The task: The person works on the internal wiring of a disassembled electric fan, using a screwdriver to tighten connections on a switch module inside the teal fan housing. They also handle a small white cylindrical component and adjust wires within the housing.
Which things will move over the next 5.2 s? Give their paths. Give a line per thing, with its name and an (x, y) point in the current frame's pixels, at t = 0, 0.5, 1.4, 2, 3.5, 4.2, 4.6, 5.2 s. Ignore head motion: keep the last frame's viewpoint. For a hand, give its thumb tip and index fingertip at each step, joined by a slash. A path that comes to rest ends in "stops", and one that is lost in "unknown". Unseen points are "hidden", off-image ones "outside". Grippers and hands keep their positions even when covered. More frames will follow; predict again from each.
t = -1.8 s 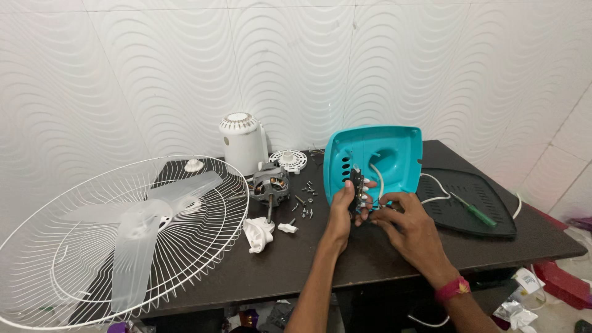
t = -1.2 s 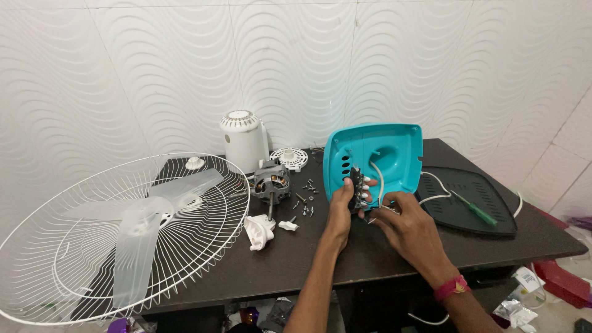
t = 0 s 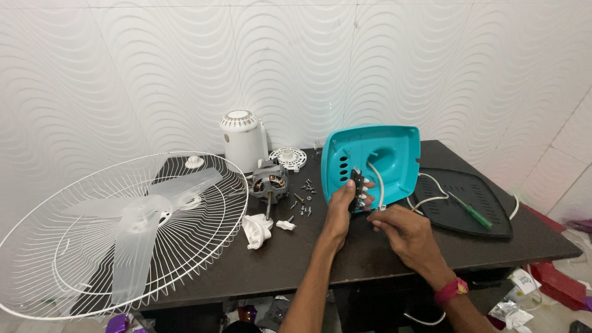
black push-button switch module: (357, 191) (360, 190) (357, 192) (359, 187) (359, 185) (365, 186) (378, 192) (380, 191)
white sleeved cable with thin wires: (381, 183) (388, 182) (385, 179) (385, 179) (389, 176) (388, 178) (392, 178) (391, 175)
left hand: (349, 178)/(371, 186) (351, 178)/(374, 188) (349, 180)/(365, 178) (361, 184)/(368, 180) (359, 183)/(363, 178) (366, 196)/(366, 180) (383, 210)/(379, 179) (386, 210)/(382, 176)
right hand: (376, 222)/(371, 216) (390, 211)/(393, 206) (400, 203)/(410, 189) (413, 192)/(419, 188) (394, 217)/(389, 204) (395, 205)/(394, 196) (401, 202)/(402, 195) (400, 202)/(400, 197)

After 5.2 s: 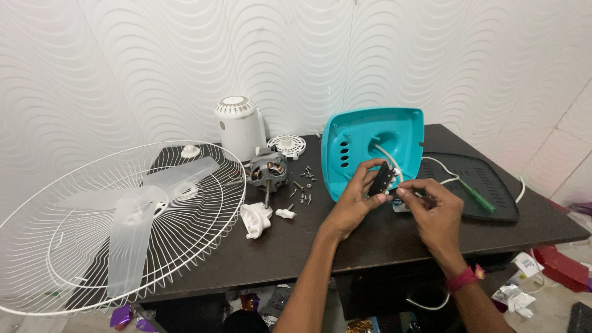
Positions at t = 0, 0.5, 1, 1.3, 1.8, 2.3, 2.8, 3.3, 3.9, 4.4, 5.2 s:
left hand: (387, 199)/(384, 164) (391, 199)/(387, 163) (390, 199)/(386, 163) (389, 199)/(386, 163) (391, 201)/(389, 164) (385, 186)/(392, 170) (386, 187)/(391, 170) (392, 193)/(388, 172) (390, 191)/(387, 174) (392, 201)/(388, 179) (386, 192)/(380, 172)
right hand: (402, 190)/(402, 185) (401, 190)/(402, 184) (401, 191)/(401, 185) (401, 191)/(402, 185) (400, 191)/(400, 186) (397, 193)/(397, 187) (396, 194)/(396, 188) (397, 195)/(397, 193) (394, 192)/(394, 189) (397, 193)/(395, 195) (394, 191)/(393, 188)

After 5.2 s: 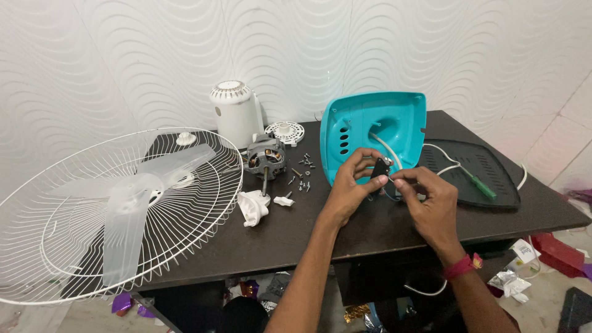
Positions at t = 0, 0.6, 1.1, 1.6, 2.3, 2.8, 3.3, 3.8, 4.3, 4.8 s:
right hand: (396, 180)/(395, 176) (398, 178)/(397, 177) (398, 179)/(401, 177) (390, 186)/(397, 182) (392, 181)/(395, 174) (395, 184)/(396, 184) (398, 181)/(398, 188) (385, 187)/(391, 181) (394, 183)/(395, 178) (393, 184)/(393, 180)

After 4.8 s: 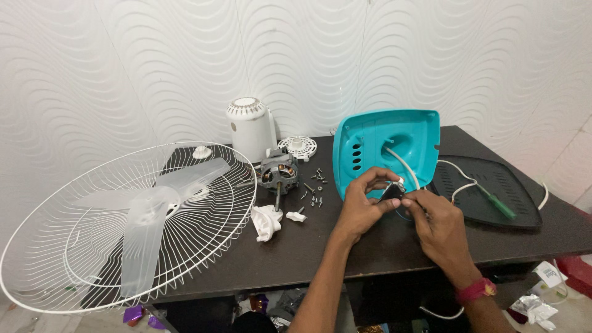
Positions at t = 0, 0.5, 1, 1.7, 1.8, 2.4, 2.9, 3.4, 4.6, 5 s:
black push-button switch module: (393, 192) (394, 190) (394, 193) (392, 189) (393, 188) (396, 196) (378, 160) (365, 160) (355, 160) (354, 159)
left hand: (401, 204)/(397, 181) (402, 205)/(396, 179) (403, 208)/(398, 183) (404, 200)/(387, 172) (404, 201)/(384, 175) (389, 184)/(368, 174) (352, 166)/(332, 160) (368, 176)/(341, 161) (359, 166)/(348, 161) (358, 167)/(345, 161)
right hand: (406, 201)/(405, 197) (408, 199)/(413, 193) (408, 202)/(409, 198) (413, 193)/(412, 182) (411, 195)/(411, 184) (407, 193)/(407, 188) (389, 150)/(384, 150) (374, 153)/(370, 153) (419, 173)/(404, 164) (416, 169)/(411, 161)

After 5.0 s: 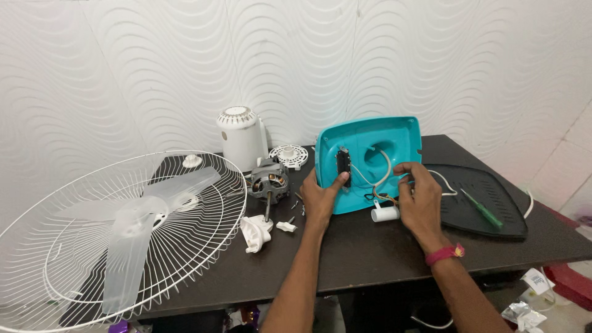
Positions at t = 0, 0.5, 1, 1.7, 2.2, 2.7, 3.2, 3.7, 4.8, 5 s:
teal fan base housing: (369, 163) (369, 164) (370, 163) (372, 161) (379, 159) (381, 155) (381, 155) (380, 155) (376, 158) (376, 159)
black push-button switch module: (343, 166) (344, 168) (344, 167) (347, 164) (358, 167) (360, 164) (360, 163) (358, 163) stops
left hand: (347, 175)/(335, 169) (348, 174)/(336, 168) (349, 173)/(335, 170) (351, 173)/(329, 169) (367, 174)/(339, 174) (372, 176)/(335, 173) (371, 176)/(333, 175) (368, 175)/(333, 175) stops
right hand: (403, 177)/(399, 169) (397, 177)/(398, 171) (388, 178)/(390, 172) (378, 186)/(381, 182) (379, 178)/(383, 175) (308, 208)/(299, 203) (302, 211)/(302, 210) (292, 205)/(286, 203) (361, 151)/(359, 146) (360, 149)/(361, 144)

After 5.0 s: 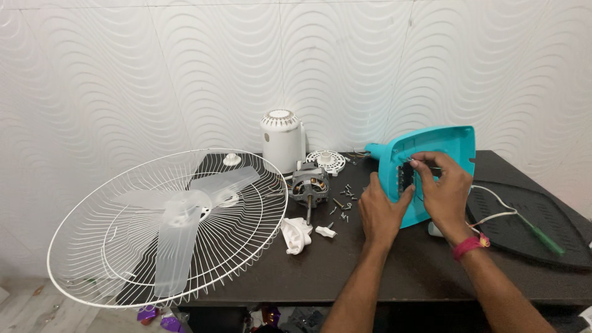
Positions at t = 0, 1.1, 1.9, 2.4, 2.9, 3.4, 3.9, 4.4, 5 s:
green-handled screwdriver: (539, 234) (539, 234) (539, 234) (539, 234) (538, 227) (537, 221) (457, 174) (448, 176) (433, 171)
left hand: (414, 187)/(386, 187) (413, 188)/(385, 186) (412, 186)/(384, 185) (414, 187)/(385, 187) (416, 188)/(386, 187) (414, 188)/(385, 187) (416, 187)/(386, 189) (417, 188)/(388, 188) (417, 189)/(382, 169)
right hand: (414, 160)/(414, 155) (410, 160)/(416, 160) (406, 159)/(416, 162) (450, 178)/(454, 179) (516, 213)/(521, 216) (550, 229)/(557, 226) (450, 176)/(454, 167) (441, 175)/(445, 170) (436, 176)/(442, 173)

